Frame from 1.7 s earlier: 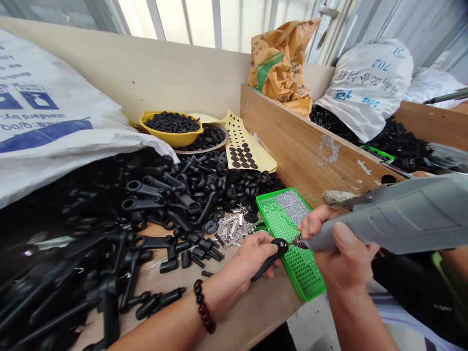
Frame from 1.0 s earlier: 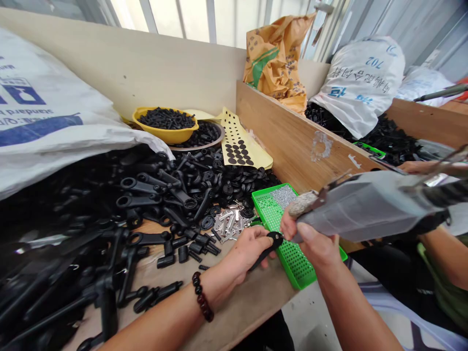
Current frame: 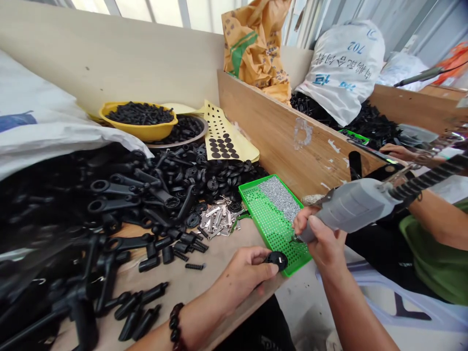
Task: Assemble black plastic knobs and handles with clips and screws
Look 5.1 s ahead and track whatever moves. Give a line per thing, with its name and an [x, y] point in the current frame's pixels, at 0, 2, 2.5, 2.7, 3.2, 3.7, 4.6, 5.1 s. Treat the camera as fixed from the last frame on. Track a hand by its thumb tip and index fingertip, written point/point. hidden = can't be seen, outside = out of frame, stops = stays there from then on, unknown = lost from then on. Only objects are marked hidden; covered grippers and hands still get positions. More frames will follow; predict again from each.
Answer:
gray electric screwdriver: [351, 208] hidden hidden hidden [261, 173] stops
left hand: [282, 270]/[284, 265] [281, 275]/[277, 264] outside/[10, 260] outside [150, 266]/[164, 256] [164, 262]/[177, 254] [192, 243]/[203, 247] [190, 231]/[199, 229]

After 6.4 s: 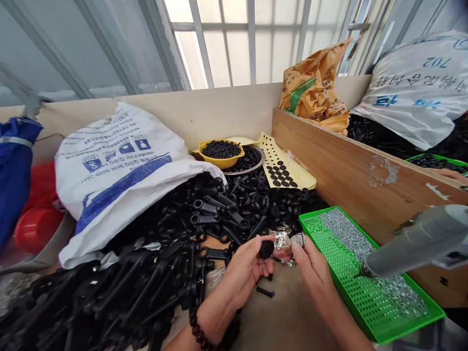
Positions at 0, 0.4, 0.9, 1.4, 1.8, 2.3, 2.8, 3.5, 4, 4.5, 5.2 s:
round black plastic cap: [266, 249] [269, 256] [264, 265] [273, 264] [267, 266] [274, 274] [276, 284] [284, 297] [284, 303] [294, 315] [297, 316]
small silver metal clip: [284, 246] [279, 254] [273, 259] [266, 266] [260, 272] [268, 275] [272, 286] [283, 297] [284, 303] hidden hidden
left hand: [265, 236]/[277, 239] [269, 248]/[276, 242] [269, 271]/[273, 251] [271, 275]/[278, 257] [275, 270]/[276, 254] [279, 283]/[278, 262] [278, 287]/[279, 269] [285, 303]/[285, 283] [283, 307]/[286, 293] [295, 316]/[297, 305] [294, 303]/[297, 303]
right hand: [292, 242]/[283, 248] [288, 253]/[285, 260] [284, 259]/[283, 273] [284, 261]/[278, 267] [288, 268]/[281, 254] [286, 275]/[278, 283] [293, 282]/[281, 281] [298, 293]/[287, 302] [298, 303]/[296, 318] [302, 305]/[299, 320] [305, 316]/[307, 330]

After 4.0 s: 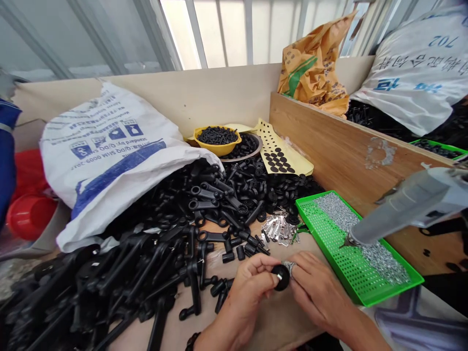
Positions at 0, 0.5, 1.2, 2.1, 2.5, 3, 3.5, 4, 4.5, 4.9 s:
round black plastic cap: [280, 277] [289, 288] [292, 287] [295, 263] [294, 268] [293, 268] [293, 268] [291, 266] [287, 267] [288, 264]
small silver metal clip: [279, 277] hidden hidden [286, 263] hidden hidden hidden hidden hidden hidden
short black plastic knob stem: hidden hidden hidden [272, 274] [280, 274] [283, 271] [283, 266] [279, 266] [273, 266] [273, 265]
left hand: [279, 279]/[282, 268] [290, 288]/[292, 279] [289, 276]/[292, 277] [271, 273]/[276, 265] [281, 269]/[287, 266] [285, 267]/[288, 266] [281, 268]/[289, 262] [281, 274]/[290, 265] [277, 271]/[281, 271] [273, 272]/[285, 272]
right hand: [293, 276]/[291, 289] [296, 279]/[293, 292] [299, 288]/[300, 299] [303, 257]/[297, 267] [303, 264]/[297, 269] [300, 262]/[297, 274] [297, 262]/[293, 271] [296, 260]/[286, 256] [291, 258]/[283, 269] [289, 254]/[286, 271]

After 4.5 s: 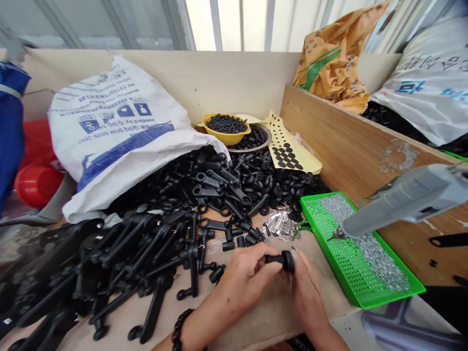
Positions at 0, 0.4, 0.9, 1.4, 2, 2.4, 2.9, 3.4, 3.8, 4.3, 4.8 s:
black plastic handle lever: [216, 224] [216, 224] [216, 224] [216, 224] [216, 224] [216, 224] [226, 225] [239, 226] [255, 228] [267, 243] [279, 267]
round black plastic cap: [288, 261] [289, 259] [287, 256] [286, 256] [284, 256] [284, 259] [293, 253] [292, 250] [291, 242] [300, 242] [298, 246]
short black plastic knob stem: [274, 259] [274, 258] [274, 257] [275, 255] [273, 257] [276, 255] [281, 251] [280, 249] [280, 238] [290, 238] [288, 245]
left hand: [278, 265]/[282, 264] [274, 264]/[286, 266] [277, 265]/[290, 264] [276, 262]/[283, 258] [273, 260]/[279, 260] [275, 268]/[281, 269] [223, 229]/[232, 225] [216, 223]/[230, 215] [248, 227]/[243, 216] [264, 248]/[268, 232] [290, 273]/[288, 243]
right hand: [293, 254]/[283, 263] [291, 250]/[286, 266] [288, 248]/[285, 264] [286, 246]/[282, 263] [287, 247]/[282, 267] [285, 250]/[284, 271] [294, 242]/[289, 266] [296, 241]/[286, 261] [295, 233]/[279, 237] [305, 231]/[288, 233] [301, 236]/[287, 239]

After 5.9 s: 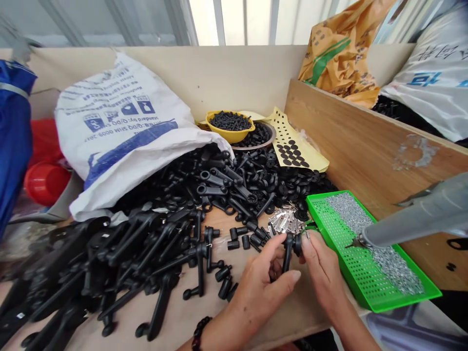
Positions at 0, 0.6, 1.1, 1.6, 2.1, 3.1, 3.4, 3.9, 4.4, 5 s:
gray electric screwdriver: [424, 216] [424, 216] [424, 216] [424, 216] [424, 216] [424, 216] [424, 216] [424, 216] [424, 216] [455, 215]
black plastic handle lever: [287, 253] [286, 254] [272, 256] [284, 256] [284, 253] [296, 279] [295, 272] [314, 281] [313, 273] [327, 270]
round black plastic cap: [298, 245] [296, 243] [286, 241] [295, 244] [293, 245] [302, 266] [308, 265] [320, 269] hidden hidden
left hand: [297, 274]/[289, 236] [291, 270]/[291, 236] [285, 255]/[281, 234] [291, 268]/[289, 236] [290, 265]/[292, 237] [285, 285]/[306, 266] [296, 282]/[307, 259] [306, 294]/[328, 272] [332, 258]/[329, 259] [349, 262]/[345, 259]
right hand: [304, 241]/[302, 258] [299, 236]/[299, 257] [294, 239]/[294, 259] [301, 247]/[307, 260] [296, 248]/[298, 262] [309, 294]/[303, 270] [316, 275]/[308, 279] [333, 295]/[318, 273] outside [401, 227]/[396, 226]

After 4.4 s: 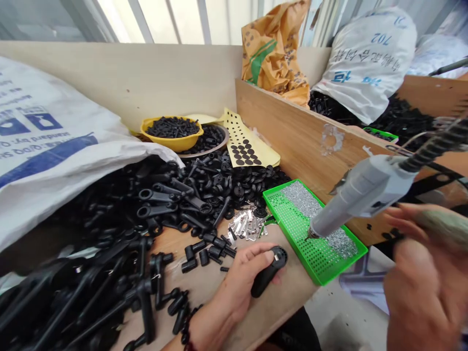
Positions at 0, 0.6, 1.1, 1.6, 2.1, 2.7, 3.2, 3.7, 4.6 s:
gray electric screwdriver: [358, 195] [361, 189] [355, 196] [359, 199] [358, 202] [419, 211] [408, 209] [434, 214] [360, 204]
black plastic handle lever: [267, 272] [284, 262] [284, 261] [285, 261] [285, 261] [285, 259] [285, 259] [289, 258] [295, 256]
left hand: [279, 253]/[281, 252] [297, 250]/[297, 246] [299, 247]/[298, 248] [298, 247]/[298, 248] [300, 248]/[299, 250] [299, 248]/[299, 250] [298, 248]/[300, 251] [301, 249]/[301, 255] [312, 265]/[307, 265]
right hand: [400, 248]/[417, 205] [324, 210]/[323, 208] [317, 208]/[316, 217] [319, 210]/[317, 218] [319, 211]/[317, 218] [374, 225]/[351, 228] [347, 221]/[331, 232] [360, 230]/[336, 237] [316, 213]/[315, 222]

